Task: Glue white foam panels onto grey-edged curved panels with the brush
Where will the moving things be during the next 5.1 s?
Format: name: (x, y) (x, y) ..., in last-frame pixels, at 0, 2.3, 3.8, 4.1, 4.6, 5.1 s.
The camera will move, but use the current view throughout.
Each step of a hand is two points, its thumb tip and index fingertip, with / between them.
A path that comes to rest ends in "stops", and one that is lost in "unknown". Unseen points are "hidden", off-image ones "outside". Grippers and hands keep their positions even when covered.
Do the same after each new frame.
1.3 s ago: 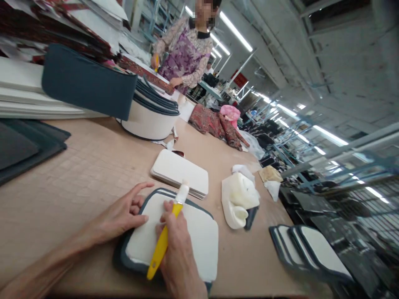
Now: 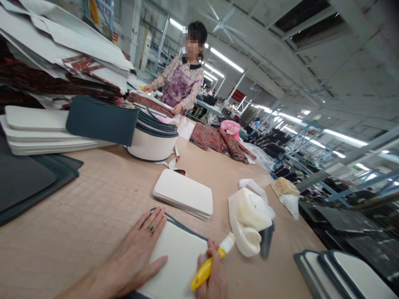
yellow-handled glue brush: (212, 262) hidden (280, 242) (298, 268) (293, 283) hidden
grey-edged curved panel: (102, 121) (157, 187) (179, 245) stops
right hand: (202, 258)/(207, 243) (195, 260)/(241, 234) (268, 231)/(266, 240) (283, 253)/(280, 261) (277, 273)/(271, 266) unknown

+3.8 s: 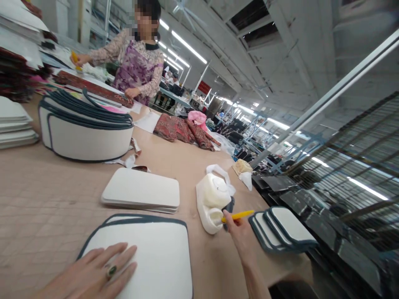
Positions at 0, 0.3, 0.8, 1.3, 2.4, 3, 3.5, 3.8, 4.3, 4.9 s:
yellow-handled glue brush: (236, 217) (248, 235) (244, 249) hidden (190, 176) (132, 177) (200, 192) (214, 199) (137, 221) (202, 224)
right hand: (226, 211)/(226, 218) (238, 226)/(236, 233) (233, 245)/(229, 241) unknown

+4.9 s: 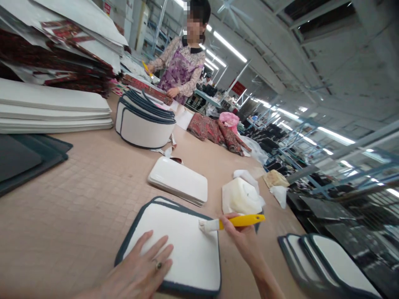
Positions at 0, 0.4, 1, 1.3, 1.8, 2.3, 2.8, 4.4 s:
yellow-handled glue brush: (232, 222) (230, 254) (194, 263) (256, 287) (268, 221) (213, 190) (233, 173) hidden
white foam panel: (179, 178) (179, 178) (179, 178) (179, 178) (179, 178) (184, 181) (196, 163) (179, 252)
left hand: (146, 277)/(176, 268) (146, 240)/(182, 220) (158, 238)/(180, 222) (159, 236)/(179, 216) (168, 185)/(179, 170) (164, 180)/(174, 172) (167, 162)/(166, 158) (135, 238)/(148, 219)
right hand: (222, 218)/(222, 222) (215, 242)/(215, 246) (177, 262)/(178, 269) (240, 276)/(239, 278) (253, 213)/(245, 202) (203, 199)/(204, 185) (220, 172)/(224, 163) unknown

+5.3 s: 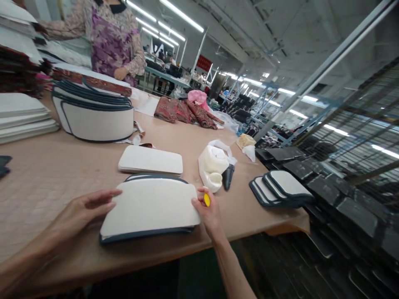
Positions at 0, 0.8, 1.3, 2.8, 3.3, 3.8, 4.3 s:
yellow-handled glue brush: (206, 199) (205, 200) (203, 200) hidden hidden hidden (179, 206)
white foam panel: (153, 206) (150, 206) (149, 205) (162, 210) (156, 208) stops
left hand: (120, 202)/(121, 193) (121, 200)/(121, 195) (122, 199)/(121, 193) (150, 221)/(172, 208) (147, 217)/(153, 198) (150, 218)/(154, 199) (146, 216)/(153, 194)

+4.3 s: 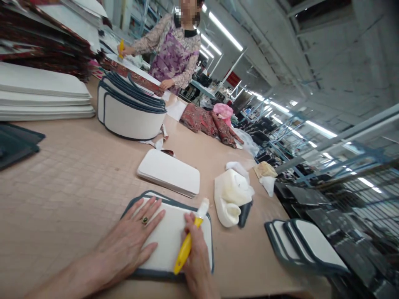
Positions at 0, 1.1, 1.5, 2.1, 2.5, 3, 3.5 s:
yellow-handled glue brush: (190, 238) (224, 230) (244, 250) (226, 241) (225, 234) (218, 253) (204, 242)
white foam panel: (170, 237) (173, 239) (180, 249) (174, 239) (172, 236) stops
left hand: (152, 240)/(166, 214) (182, 234)/(186, 213) (167, 215)/(181, 197) (174, 233)/(188, 230) (182, 246)/(196, 228) (177, 245)/(194, 228) (170, 252)/(184, 228)
right hand: (183, 236)/(184, 218) (211, 228)/(214, 220) (224, 242)/(229, 233) (217, 230)/(220, 231) (213, 229)/(216, 229) (208, 239)/(204, 237) (198, 237)/(195, 228)

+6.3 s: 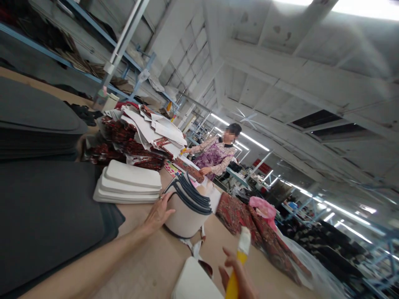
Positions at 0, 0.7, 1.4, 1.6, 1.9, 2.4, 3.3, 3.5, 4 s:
yellow-handled glue brush: hidden (215, 236) (231, 229) (298, 265) outside outside outside hidden hidden
grey-edged curved panel: (186, 218) (187, 226) (189, 218) (214, 238) outside outside outside outside (147, 263)
left hand: (172, 211)/(174, 195) (171, 220)/(174, 211) (184, 203)/(184, 196) (203, 207)/(202, 196) outside outside outside outside (151, 229)/(152, 229)

